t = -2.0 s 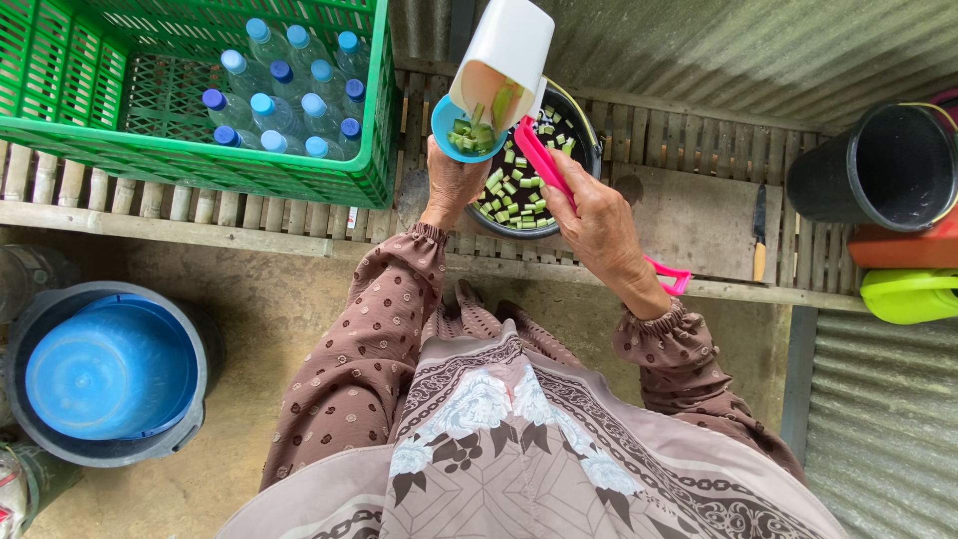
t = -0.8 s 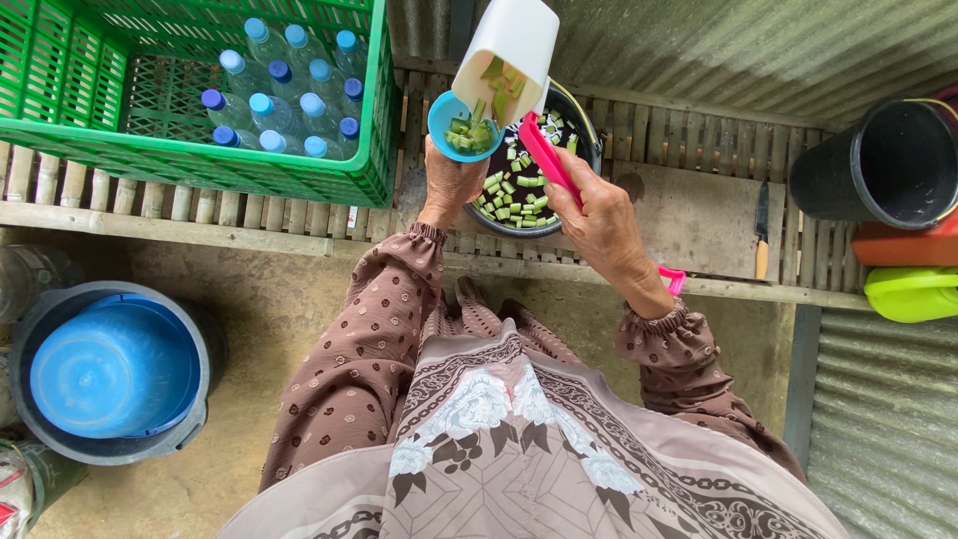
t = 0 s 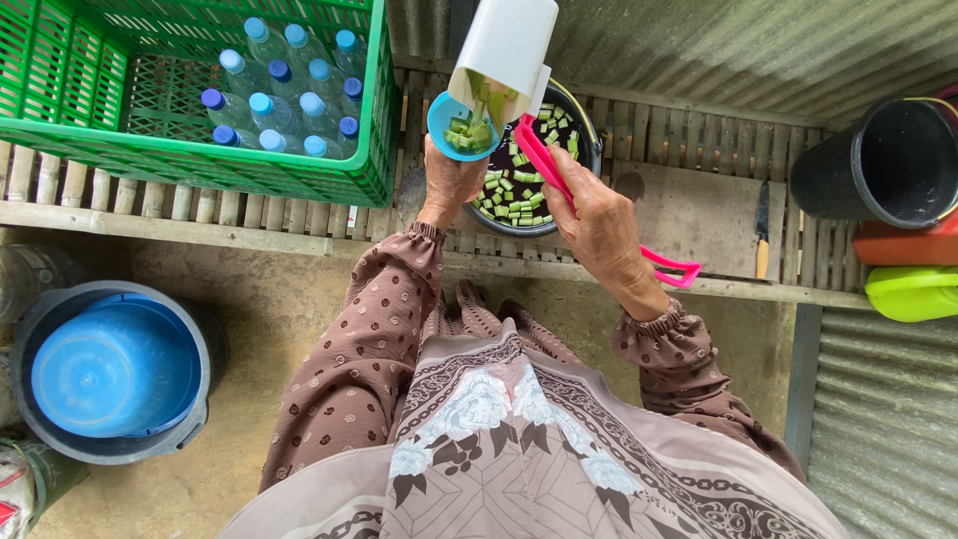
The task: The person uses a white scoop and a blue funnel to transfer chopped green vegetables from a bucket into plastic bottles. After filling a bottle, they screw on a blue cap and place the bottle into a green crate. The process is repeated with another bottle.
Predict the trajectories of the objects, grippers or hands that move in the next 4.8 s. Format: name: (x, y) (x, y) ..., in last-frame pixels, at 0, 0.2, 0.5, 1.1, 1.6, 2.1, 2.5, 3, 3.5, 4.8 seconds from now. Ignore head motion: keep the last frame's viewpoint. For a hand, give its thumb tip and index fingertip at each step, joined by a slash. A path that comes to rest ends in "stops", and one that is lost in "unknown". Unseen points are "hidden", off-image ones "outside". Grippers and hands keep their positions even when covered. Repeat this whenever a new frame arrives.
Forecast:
white scoop with pink handle: (504, 60) (502, 60) (500, 60) (497, 60) (496, 58) (559, 60) (512, 128) (538, 73) (508, 66) (504, 63)
right hand: (545, 188)/(553, 146) (543, 189)/(551, 148) (544, 190)/(551, 148) (543, 191)/(549, 147) (542, 188)/(549, 145) (568, 163)/(573, 135) (534, 178)/(537, 174) (576, 168)/(568, 146) (555, 190)/(557, 148) (549, 183)/(551, 145)

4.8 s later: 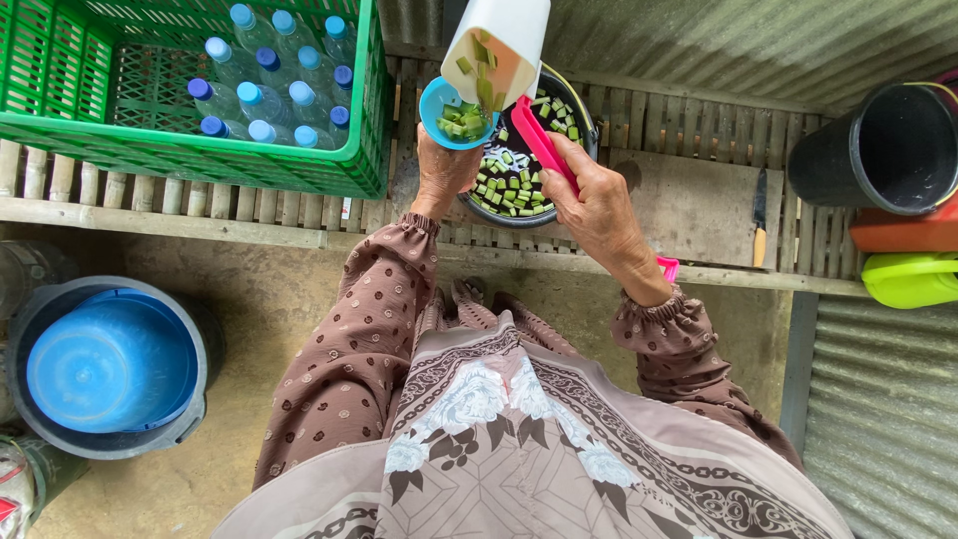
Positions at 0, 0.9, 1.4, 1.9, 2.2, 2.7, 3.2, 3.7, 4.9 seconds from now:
white scoop with pink handle: (497, 52) (509, 52) (506, 52) (505, 53) (503, 53) (507, 54) (534, 52) (545, 136) (559, 179)
blue funnel: (458, 114) (464, 110) (465, 110) (464, 111) (463, 111) (465, 109) (464, 107) (458, 113) (495, 125)
left hand: (489, 123)/(479, 118) (491, 118)/(487, 121) (492, 121)/(486, 124) (492, 120)/(486, 124) (491, 119)/(484, 122) (491, 123)/(486, 122) (489, 123)/(483, 123) (501, 132)/(480, 112) (513, 149)/(496, 126)
right hand: (544, 175)/(545, 136) (549, 168)/(556, 127) (548, 171)/(558, 129) (547, 173)/(556, 129) (547, 173)/(556, 130) (546, 169)/(555, 125) (569, 158)/(568, 124) (550, 200)/(556, 184) (500, 165)/(504, 151)

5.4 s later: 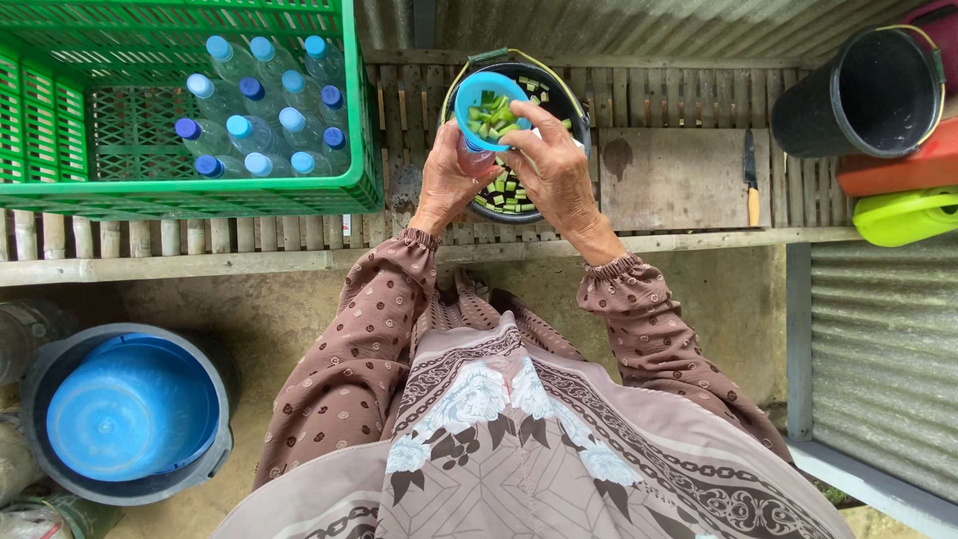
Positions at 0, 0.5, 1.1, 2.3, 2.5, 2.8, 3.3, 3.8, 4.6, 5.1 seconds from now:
blue funnel: (491, 111) (495, 111) (522, 90) (519, 135) (534, 132) (667, 113) (623, 157) (595, 154) (603, 152) (603, 152)
clear plastic bottle: (474, 156) (476, 156) (475, 151) (471, 156) (475, 154) (464, 155) (466, 152) (460, 154) (448, 162) (444, 159)
dark blue bottle cap: hidden hidden hidden hidden hidden hidden (571, 130) (571, 130) (579, 101) (585, 80)
left hand: (503, 170)/(474, 120) (504, 171)/(474, 118) (504, 173)/(472, 120) (502, 176)/(472, 127) (504, 173)/(476, 120) (491, 174)/(462, 122) (477, 172)/(449, 117) (473, 175)/(443, 124) (460, 185)/(430, 130) (464, 177)/(430, 129)
right hand: (500, 153)/(506, 140) (505, 156)/(509, 143) (521, 136)/(527, 123) (534, 143)/(527, 147) (544, 147)/(541, 150) (665, 133)/(660, 135) (623, 166)/(619, 171) (596, 167)/(596, 170) (545, 154)/(544, 138) (581, 89)/(587, 73)

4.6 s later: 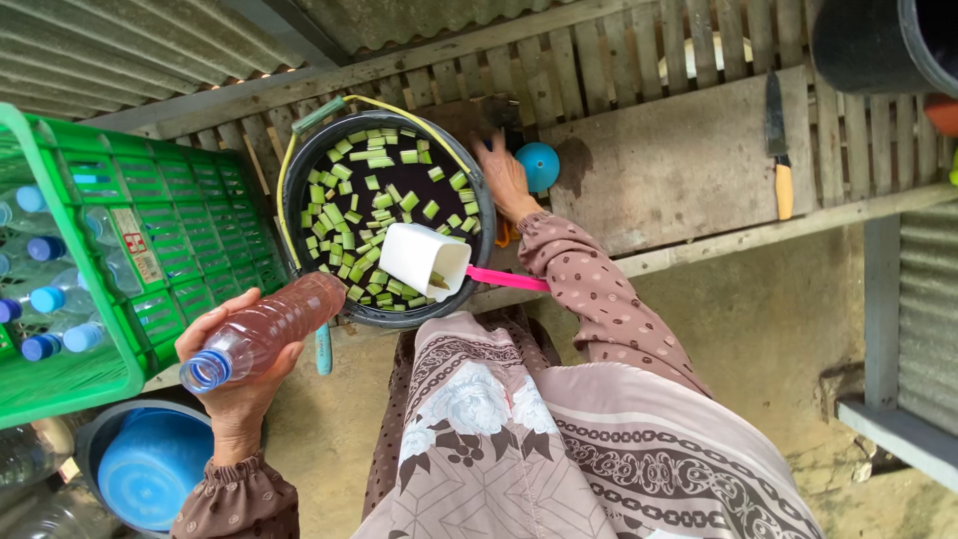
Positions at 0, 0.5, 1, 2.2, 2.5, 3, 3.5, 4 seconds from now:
clear plastic bottle: (269, 329) (259, 331) (287, 333) (317, 301) (317, 304) (317, 306) (320, 308) (312, 309)
dark blue bottle cap: (492, 106) (485, 84) (212, 398) (253, 363) (261, 357) (266, 352) (269, 351) (273, 336)
left hand: (303, 342)/(222, 307) (300, 338)/(221, 304) (330, 340)/(260, 289) (359, 310)/(296, 268) (354, 314)/(299, 273) (357, 319)/(302, 276) (359, 319)/(300, 276) (356, 327)/(273, 277)
right hand: (479, 163)/(472, 142) (481, 100)/(489, 68) (245, 397)/(185, 391) (273, 371)/(236, 344) (279, 377)/(244, 328) (281, 373)/(254, 326) (280, 366)/(248, 331) (271, 354)/(265, 312)

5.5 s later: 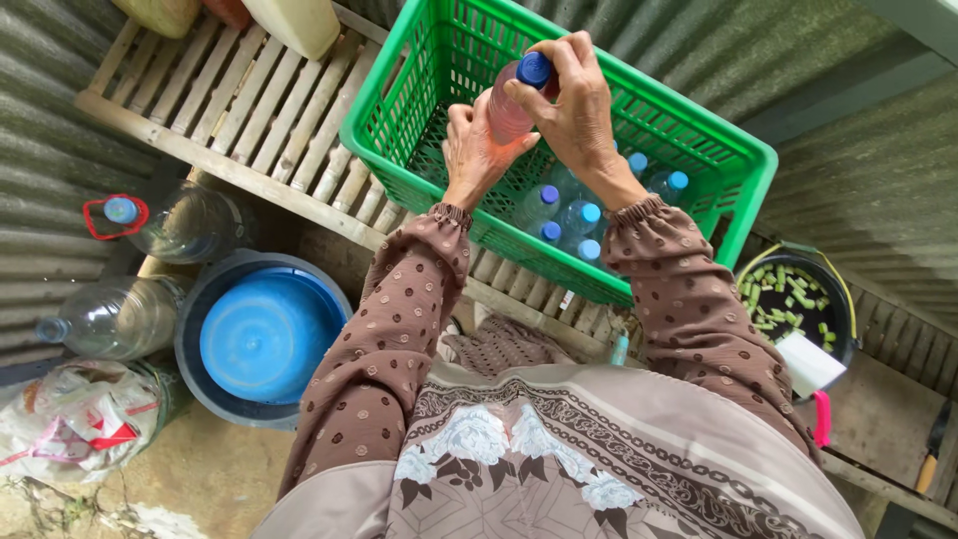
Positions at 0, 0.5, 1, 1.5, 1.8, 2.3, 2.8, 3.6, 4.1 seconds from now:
clear plastic bottle: (513, 105) (463, 107) (459, 109) (469, 109) (470, 112) (466, 110) stops
dark blue bottle cap: (534, 69) (470, 79) (461, 85) (471, 88) (469, 90) (465, 90) stops
left hand: (532, 146)/(493, 94) (437, 112)/(455, 114) (440, 101)/(456, 97) (450, 96)/(465, 101) (455, 97)/(466, 112) (448, 99)/(458, 108) (463, 124)/(478, 137) (539, 238)/(536, 235) (530, 259)/(557, 209)
right hand: (512, 85)/(534, 54) (457, 80)/(471, 60) (451, 95)/(462, 75) (482, 109)/(486, 95) (475, 93)/(471, 89) (466, 91)/(466, 77) (482, 107)/(478, 89) (553, 264)/(557, 247) (547, 233)/(552, 219)

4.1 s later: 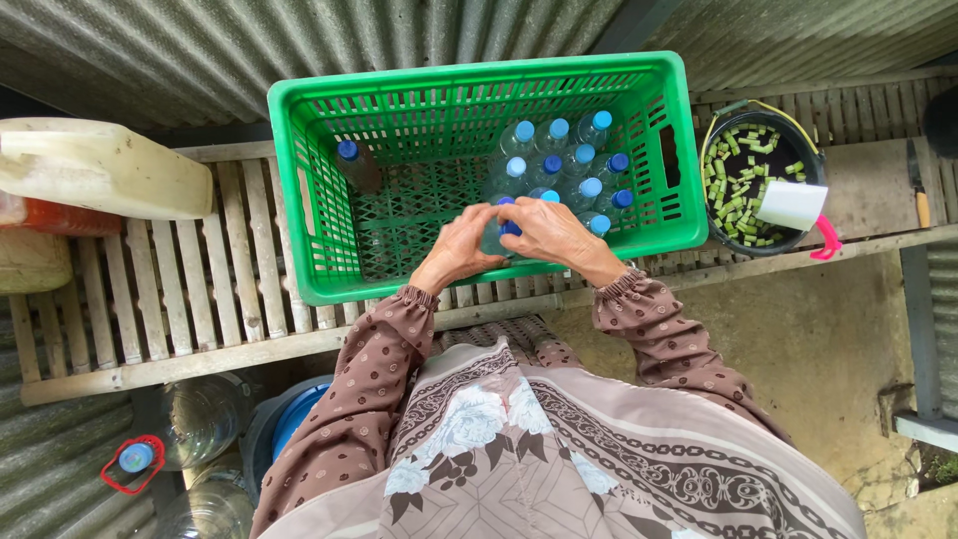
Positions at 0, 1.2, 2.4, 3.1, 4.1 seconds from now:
clear plastic bottle: (501, 240) (764, 291) (780, 234) (780, 235) (817, 239)
dark blue bottle cap: (510, 229) (903, 297) (912, 223) (923, 212) (813, 212)
left hand: (505, 264)/(501, 206) (847, 323)/(863, 265) (858, 245)/(874, 201) (877, 247)/(878, 197) (938, 224)/(867, 188)
right hand: (507, 237)/(504, 220) (913, 288)/(916, 282) (924, 217)/(926, 214) (937, 198)/(923, 194) (810, 214)/(817, 204)

